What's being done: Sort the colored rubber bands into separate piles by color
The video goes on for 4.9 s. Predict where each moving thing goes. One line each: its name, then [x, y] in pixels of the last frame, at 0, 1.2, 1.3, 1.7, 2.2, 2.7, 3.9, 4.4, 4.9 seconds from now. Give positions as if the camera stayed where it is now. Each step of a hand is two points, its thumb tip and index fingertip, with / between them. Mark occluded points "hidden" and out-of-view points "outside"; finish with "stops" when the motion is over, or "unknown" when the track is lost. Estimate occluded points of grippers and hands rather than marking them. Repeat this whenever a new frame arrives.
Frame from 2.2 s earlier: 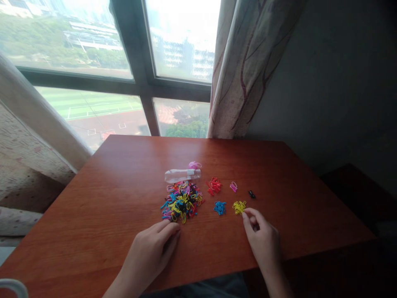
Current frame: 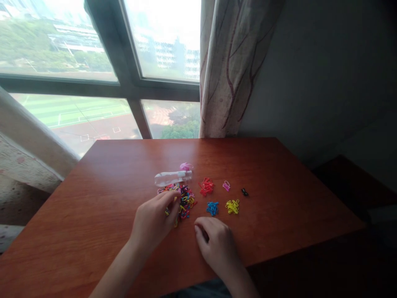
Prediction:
black clip: hidden hidden hidden hidden hidden [189, 226] [248, 192] hidden hidden
left hand: [177, 200]/[180, 197] [172, 226]/[180, 218] [171, 225]/[179, 216] [168, 233]/[176, 228] [170, 236]/[175, 234] [171, 239]/[179, 235] [167, 235]/[174, 231] [168, 236]/[175, 234] [176, 241]/[177, 243]
right hand: [200, 228]/[195, 230] [201, 227]/[195, 230] [201, 226]/[195, 230] [200, 226]/[194, 228] [190, 232]/[185, 231] [194, 231]/[190, 234] [252, 194]/[252, 196] [240, 202]/[240, 203] [195, 230]/[191, 234]

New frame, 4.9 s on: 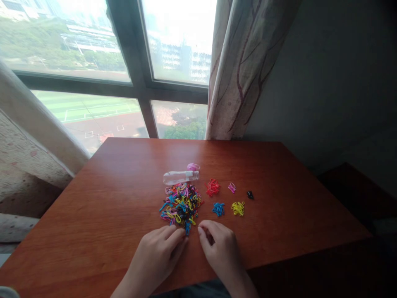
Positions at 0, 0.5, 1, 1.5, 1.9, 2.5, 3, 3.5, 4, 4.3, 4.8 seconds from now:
blue clip: [187, 231] [187, 226] [185, 227] [181, 222] [184, 225] [188, 228] [190, 226] [189, 226] [188, 225] [202, 214] [220, 207]
left hand: [183, 238]/[184, 240] [184, 233]/[183, 236] [178, 231]/[181, 228] [177, 228]/[177, 227] [176, 226]/[176, 225] [185, 234]/[185, 234] [189, 231]/[187, 232] [184, 232]/[185, 228] [186, 227]/[185, 226] [196, 216]/[197, 216] [215, 209]/[214, 210]

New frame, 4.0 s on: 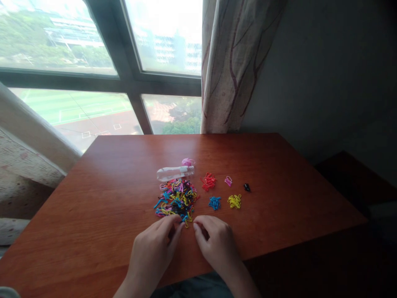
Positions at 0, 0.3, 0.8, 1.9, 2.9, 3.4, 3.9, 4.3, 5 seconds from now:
blue clip: [183, 221] [197, 209] [216, 201] hidden hidden hidden hidden hidden hidden
yellow clip: hidden hidden hidden [186, 224] [194, 236] [192, 230] [184, 235] [183, 238] [211, 211]
black clip: hidden hidden hidden hidden [193, 231] [191, 226] [182, 230] [182, 233] [189, 231]
left hand: [181, 224]/[180, 222] [191, 211]/[192, 211] [210, 204]/[210, 204] [171, 232]/[176, 230] [172, 231]/[176, 230] [172, 231]/[176, 230] [173, 233]/[179, 234] stops
right hand: [199, 226]/[194, 229] [199, 226]/[195, 232] [201, 227]/[197, 233] [194, 229]/[189, 233] [200, 241]/[198, 247] [199, 235]/[196, 240] [193, 240]/[189, 244] [194, 243]/[189, 248] [216, 216]/[214, 220]

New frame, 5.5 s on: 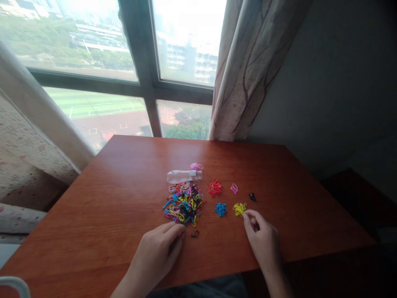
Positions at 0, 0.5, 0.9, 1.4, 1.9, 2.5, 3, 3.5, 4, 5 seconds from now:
black clip: [195, 234] [195, 234] [195, 235] [195, 235] [251, 198] [254, 197] hidden hidden hidden hidden
blue clip: hidden hidden hidden hidden hidden hidden [187, 220] [189, 225] [186, 224] [210, 214]
left hand: [179, 235]/[184, 236] [180, 234]/[184, 235] [179, 233]/[184, 232] [178, 229]/[182, 228] [178, 230]/[182, 228] [177, 230]/[182, 228] [182, 226]/[183, 226] [183, 228]/[183, 230] [182, 229]/[184, 232] [202, 214]/[203, 216]
right hand: [245, 216]/[244, 216] [219, 226]/[214, 228] [205, 237]/[198, 233] [204, 238]/[199, 239] [251, 205]/[251, 205] [257, 199]/[257, 199] [213, 222]/[208, 222] [203, 228]/[198, 227] [193, 230]/[186, 231] [204, 238]/[199, 245]

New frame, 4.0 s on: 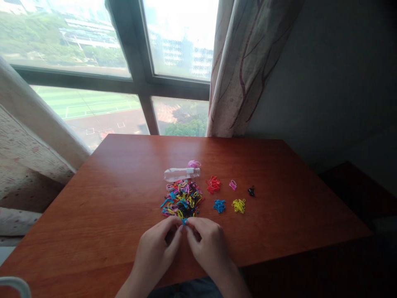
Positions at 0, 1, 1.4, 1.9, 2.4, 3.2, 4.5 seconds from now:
blue clip: [184, 222] [208, 211] [221, 202] hidden hidden hidden hidden
yellow clip: hidden hidden hidden hidden [193, 222] [195, 214] [242, 208]
left hand: [181, 228]/[182, 230] [200, 211]/[201, 214] [213, 203]/[213, 206] [182, 224]/[185, 226] [179, 230]/[183, 233] stops
right hand: [191, 228]/[185, 229] [203, 235]/[198, 242] [203, 236]/[199, 242] [200, 232]/[194, 235] [201, 228]/[194, 227] [204, 215]/[199, 212] [247, 210]/[246, 211]

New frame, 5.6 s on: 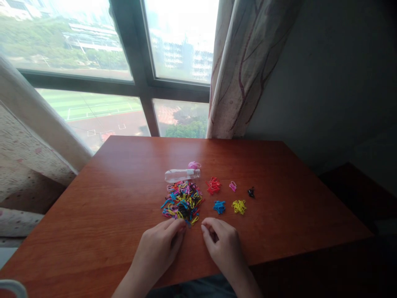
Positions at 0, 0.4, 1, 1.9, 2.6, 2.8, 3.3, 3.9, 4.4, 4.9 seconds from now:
blue clip: [188, 222] [188, 221] [187, 218] [220, 206] hidden hidden hidden hidden hidden hidden
yellow clip: [195, 220] [195, 220] [195, 220] [195, 220] [195, 220] [195, 220] [193, 221] [224, 213] [241, 209] hidden
left hand: [180, 228]/[184, 229] [181, 227]/[185, 224] [182, 223]/[183, 228] [211, 208]/[212, 211] [178, 229]/[183, 230] [176, 232]/[180, 233] stops
right hand: [206, 226]/[202, 229] [206, 227]/[202, 229] [206, 226]/[203, 229] [207, 231]/[203, 236] [214, 222]/[211, 212] [208, 224]/[203, 216] [201, 223]/[199, 228] [230, 217]/[228, 220] [246, 212]/[246, 214] [212, 223]/[209, 228]

